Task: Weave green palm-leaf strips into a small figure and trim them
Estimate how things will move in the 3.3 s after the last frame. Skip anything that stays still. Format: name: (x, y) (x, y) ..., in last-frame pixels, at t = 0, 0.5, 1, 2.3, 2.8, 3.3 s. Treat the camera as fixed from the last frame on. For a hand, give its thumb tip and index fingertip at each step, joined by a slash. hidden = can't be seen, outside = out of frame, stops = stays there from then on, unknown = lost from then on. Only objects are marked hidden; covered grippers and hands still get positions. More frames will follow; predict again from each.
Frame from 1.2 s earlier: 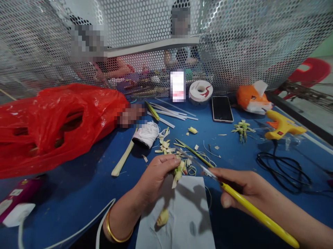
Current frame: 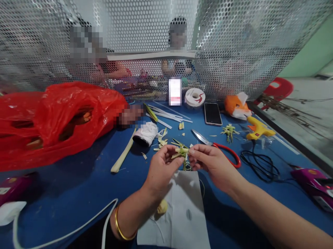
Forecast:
small woven palm-leaf figure: (183, 152) (184, 158) (187, 162) (189, 168) stops
left hand: (186, 159)/(181, 153) (185, 154)/(181, 156) (188, 160)/(183, 153) (187, 162)/(185, 163) stops
right hand: (187, 152)/(190, 158) (191, 155)/(192, 155) (189, 158)/(190, 162) (189, 163)/(189, 166) stops

